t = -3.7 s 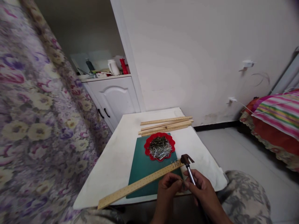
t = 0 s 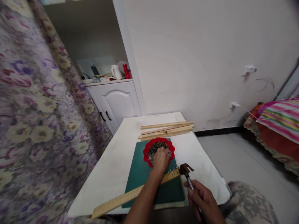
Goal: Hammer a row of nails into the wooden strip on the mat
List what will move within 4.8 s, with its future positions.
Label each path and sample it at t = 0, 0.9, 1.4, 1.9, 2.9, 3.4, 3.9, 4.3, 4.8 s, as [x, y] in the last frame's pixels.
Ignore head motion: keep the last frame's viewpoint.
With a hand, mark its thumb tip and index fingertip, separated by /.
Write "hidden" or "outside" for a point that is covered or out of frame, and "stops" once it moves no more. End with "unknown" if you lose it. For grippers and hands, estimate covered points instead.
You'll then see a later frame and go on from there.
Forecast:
claw hammer: [190, 184] [189, 185] [189, 187] [189, 188] [191, 188] [185, 189] [179, 190] [178, 190] [190, 187]
small metal nail: hidden [164, 163] [178, 191] [181, 196] [170, 175] [171, 175] [169, 177] stops
left hand: [168, 155]/[171, 155] [165, 162]/[165, 163] [174, 186]/[171, 185] [179, 199]/[181, 201] [169, 176]/[171, 179] [169, 177]/[171, 180] [168, 180]/[171, 183] [168, 179]/[171, 182] [165, 176]/[167, 177]
right hand: [188, 187]/[184, 186] [184, 189]/[183, 186] [182, 191]/[183, 185] [183, 194]/[183, 188] [186, 192]/[185, 188] [183, 190]/[180, 192] [177, 191]/[174, 194] [177, 190]/[175, 195] [188, 189]/[185, 190]

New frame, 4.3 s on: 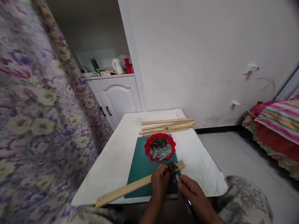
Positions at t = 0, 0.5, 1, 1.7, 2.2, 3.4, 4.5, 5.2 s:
claw hammer: [179, 180] [191, 179] [190, 177] [192, 175] [192, 180] [198, 196] [185, 181] [178, 180]
small metal nail: hidden hidden hidden [165, 159] [183, 189] [168, 167] stops
left hand: [169, 171]/[171, 174] [166, 169]/[168, 170] [163, 153]/[163, 153] [165, 161]/[167, 164] [181, 196]/[179, 193] [166, 167]/[168, 168] [168, 167]/[170, 169] [167, 168]/[169, 171]
right hand: [178, 181]/[176, 185] [190, 180]/[186, 181] [190, 180]/[186, 181] [187, 179]/[185, 176] [186, 185]/[186, 180] [191, 194]/[190, 190] [183, 180]/[179, 180] [175, 178]/[172, 179]

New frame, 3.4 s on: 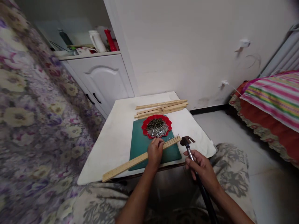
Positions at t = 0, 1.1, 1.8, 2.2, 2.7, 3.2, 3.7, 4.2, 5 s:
claw hammer: [192, 158] [180, 149] [174, 150] [175, 148] [172, 149] [177, 148] [181, 151] stops
left hand: [163, 142]/[164, 143] [164, 143]/[166, 144] [163, 144]/[166, 145] [164, 144]/[166, 145] [164, 144]/[165, 146] [165, 144]/[166, 145] [151, 134]/[151, 135] [150, 135]/[151, 136] [171, 156]/[169, 155]
right hand: [186, 157]/[185, 155] [179, 148]/[175, 150] [171, 148]/[169, 150] [173, 147]/[170, 148] [171, 148]/[168, 150] [176, 147]/[173, 149] [180, 149]/[177, 150] [179, 150]/[176, 151] [176, 150]/[176, 147]

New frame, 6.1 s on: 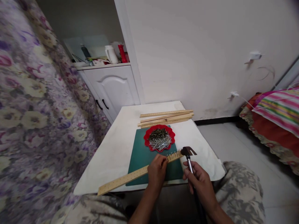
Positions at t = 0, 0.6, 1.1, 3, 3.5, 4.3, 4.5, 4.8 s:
claw hammer: [191, 168] [176, 171] [175, 170] [182, 167] [183, 163] [183, 166] [186, 167] [187, 167]
small metal nail: hidden hidden hidden hidden [154, 151] [164, 166] [161, 156] [163, 157]
left hand: [165, 160]/[168, 161] [165, 161]/[168, 164] [165, 161]/[168, 164] [149, 143]/[150, 144] [150, 151]/[151, 155] [162, 166]/[162, 169] [159, 156]/[160, 160] [162, 156]/[164, 160]
right hand: [185, 167]/[184, 164] [174, 172]/[171, 174] [174, 170]/[172, 174] [182, 172]/[178, 174] [176, 168]/[175, 164] [177, 169]/[178, 166] [181, 168]/[180, 166] [181, 169]/[180, 166]

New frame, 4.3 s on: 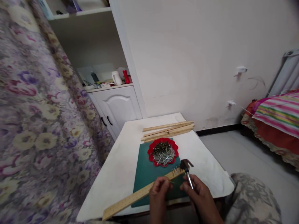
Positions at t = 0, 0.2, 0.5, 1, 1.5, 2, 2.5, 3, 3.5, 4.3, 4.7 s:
claw hammer: [190, 180] [193, 181] [193, 181] [191, 181] [178, 181] [176, 182] [176, 181] [186, 181] [188, 179] [187, 182] [189, 178]
small metal nail: [171, 182] [166, 171] [169, 172] [170, 172] [169, 172] [168, 173] [168, 173] hidden hidden hidden hidden
left hand: [169, 181]/[169, 184] [165, 171]/[166, 175] [168, 171]/[170, 175] [168, 172]/[170, 174] [168, 175]/[171, 177] [168, 175]/[170, 179] [168, 175]/[169, 180] [156, 161]/[158, 161] [158, 158]/[158, 158] [155, 161]/[157, 162] [170, 186]/[172, 191]
right hand: [184, 183]/[184, 181] [187, 183]/[187, 180] [188, 184]/[187, 180] [185, 184]/[185, 182] [177, 180]/[174, 183] [174, 181]/[172, 185] [174, 181]/[173, 186] [186, 184]/[183, 186] [188, 183]/[184, 185] [187, 183]/[184, 186] [183, 181]/[181, 177]

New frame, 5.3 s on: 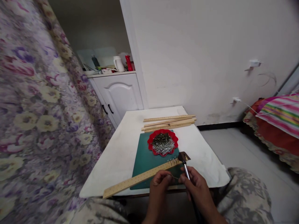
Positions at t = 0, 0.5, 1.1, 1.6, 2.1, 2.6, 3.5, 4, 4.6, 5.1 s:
claw hammer: [187, 172] [190, 171] [178, 173] [176, 173] [180, 174] [185, 172] [187, 169] [186, 172] stops
small metal nail: [176, 178] [168, 164] [168, 164] [167, 165] [169, 166] hidden hidden hidden hidden hidden
small metal nail: hidden hidden hidden hidden hidden hidden [164, 155] [176, 178] [164, 163] [165, 163]
left hand: [170, 176]/[169, 176] [167, 165]/[168, 167] [167, 166]/[170, 168] [166, 166]/[169, 168] [167, 167]/[169, 168] [162, 148]/[163, 147] [160, 156]/[163, 159] [173, 178]/[173, 179] [163, 162]/[164, 165] [163, 164]/[165, 165]
right hand: [181, 173]/[182, 170] [185, 173]/[185, 171] [177, 175]/[175, 178] [175, 176]/[174, 178] [178, 177]/[176, 177] [185, 176]/[181, 175] [181, 171]/[180, 169] [180, 175]/[180, 171] [181, 176]/[181, 174] [181, 175]/[182, 173]

